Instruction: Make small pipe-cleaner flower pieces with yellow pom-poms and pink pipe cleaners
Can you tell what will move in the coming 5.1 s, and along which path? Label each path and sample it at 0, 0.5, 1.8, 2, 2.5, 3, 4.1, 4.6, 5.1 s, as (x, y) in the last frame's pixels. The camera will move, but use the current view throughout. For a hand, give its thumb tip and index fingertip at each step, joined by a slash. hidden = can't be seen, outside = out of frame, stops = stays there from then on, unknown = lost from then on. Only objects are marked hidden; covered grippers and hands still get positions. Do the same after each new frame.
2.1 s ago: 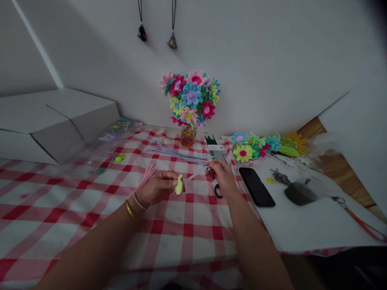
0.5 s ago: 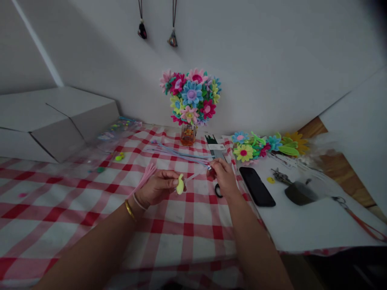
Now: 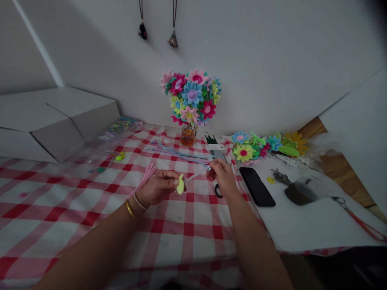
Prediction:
yellow coiled pipe-cleaner piece: (180, 185) (180, 185) (180, 186) (180, 186) (181, 186) (182, 178) (190, 187) (189, 188) (190, 191)
translucent hot glue stick: (192, 176) (192, 177) (192, 177) (192, 177) (193, 177) (191, 167) (214, 171) (209, 172) (210, 172)
small red lighter: (210, 172) (210, 172) (211, 172) (211, 172) (210, 171) (204, 186) (201, 184) stops
left hand: (179, 182)/(182, 183) (180, 183)/(181, 185) (179, 183)/(182, 184) (179, 183)/(182, 184) (179, 182)/(182, 184) (181, 175)/(183, 178) (190, 184)/(192, 186) (190, 185)/(191, 186) (190, 187)/(193, 188)
right hand: (212, 163)/(211, 167) (212, 163)/(211, 167) (212, 163)/(211, 168) (212, 163)/(211, 167) (212, 161)/(210, 167) (201, 172)/(202, 173) (209, 174)/(208, 172) (204, 176)/(204, 174) (205, 176)/(204, 173)

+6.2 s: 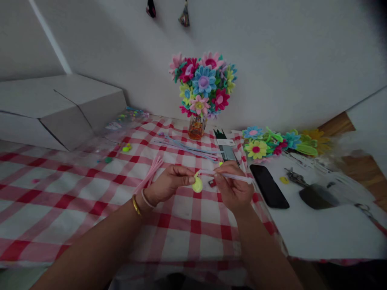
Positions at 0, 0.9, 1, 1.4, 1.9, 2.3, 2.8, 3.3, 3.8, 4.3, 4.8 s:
yellow coiled pipe-cleaner piece: (197, 184) (197, 193) (197, 193) (196, 192) (197, 192) (198, 195) (198, 190) (198, 183) (196, 178) (196, 175) (199, 175)
translucent hot glue stick: (226, 176) (235, 181) (234, 181) hidden hidden hidden hidden hidden hidden hidden hidden
left hand: (198, 181)/(200, 182) (197, 188)/(200, 186) (197, 187)/(200, 186) (197, 186)/(199, 184) (197, 187)/(199, 185) (199, 189)/(200, 187) (199, 184)/(200, 186) (198, 178)/(200, 178) (195, 174)/(197, 175) stops
right hand: (218, 176)/(216, 174) (223, 174)/(217, 173) (222, 175)/(215, 173) (222, 183)/(208, 163) (224, 192)/(211, 184) (219, 176)/(210, 160) (221, 176)/(211, 159) (219, 175)/(210, 159) (215, 170)/(207, 157) (205, 172)/(207, 155) (204, 171)/(208, 155)

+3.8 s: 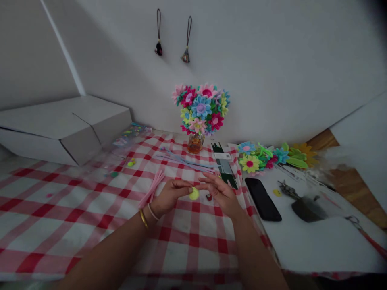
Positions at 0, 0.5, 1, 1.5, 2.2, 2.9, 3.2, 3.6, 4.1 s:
yellow coiled pipe-cleaner piece: (194, 193) (195, 190) (197, 190) (197, 194) (195, 192) (194, 190) (195, 192) (195, 199) (193, 203)
left hand: (194, 190)/(196, 191) (193, 187)/(196, 188) (195, 188)/(197, 190) (196, 190)/(196, 191) (194, 187)/(194, 189) (193, 186)/(193, 188) (194, 189)/(195, 190) (195, 194)/(197, 198) (194, 198)/(195, 205)
right hand: (210, 187)/(204, 174) (202, 188)/(204, 172) (201, 187)/(205, 171) (201, 189)/(203, 173) (200, 186)/(203, 173) (200, 189)/(200, 180) (199, 191)/(200, 179) (199, 196)/(197, 179) (199, 201)/(194, 181)

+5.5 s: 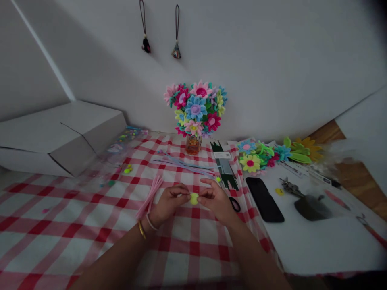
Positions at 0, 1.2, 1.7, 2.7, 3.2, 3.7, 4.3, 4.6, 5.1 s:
yellow coiled pipe-cleaner piece: (194, 199) (197, 206) (198, 209) (196, 197) (195, 202) (197, 203) (197, 203) (197, 199) (197, 195)
left hand: (191, 196)/(191, 199) (196, 204)/(196, 209) (197, 206)/(198, 210) (192, 196)/(193, 199) (193, 200)/(193, 203) (194, 202)/(195, 205) (194, 199)/(192, 205) (190, 189)/(196, 198) (190, 189)/(189, 197)
right hand: (199, 199)/(201, 182) (197, 201)/(196, 191) (198, 204)/(195, 191) (199, 198)/(201, 185) (197, 199)/(199, 186) (198, 200)/(200, 186) (198, 198)/(201, 187) (200, 195)/(203, 185) (201, 193)/(206, 182)

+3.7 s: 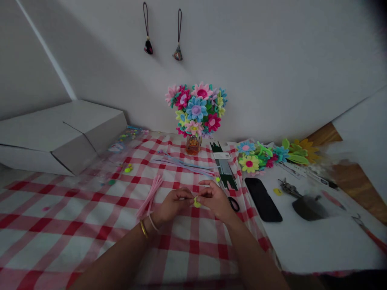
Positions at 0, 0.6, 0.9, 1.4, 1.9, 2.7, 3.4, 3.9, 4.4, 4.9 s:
yellow coiled pipe-cleaner piece: (197, 202) (197, 202) (197, 198) (197, 194) (194, 193) (195, 195) (196, 196) (195, 191) stops
left hand: (194, 201)/(195, 204) (194, 198)/(192, 204) (190, 188)/(196, 197) (190, 188)/(189, 196) (191, 191)/(192, 193) (193, 196)/(192, 196) (193, 197)/(194, 198) (192, 194)/(193, 194) (193, 194)/(193, 194) (191, 191)/(193, 194)
right hand: (198, 199)/(200, 186) (198, 197)/(201, 186) (200, 195)/(203, 185) (201, 192)/(206, 181) (204, 190)/(207, 180) (199, 193)/(203, 184) (199, 193)/(202, 183) (196, 195)/(201, 181) (195, 196)/(200, 182) (201, 191)/(204, 183)

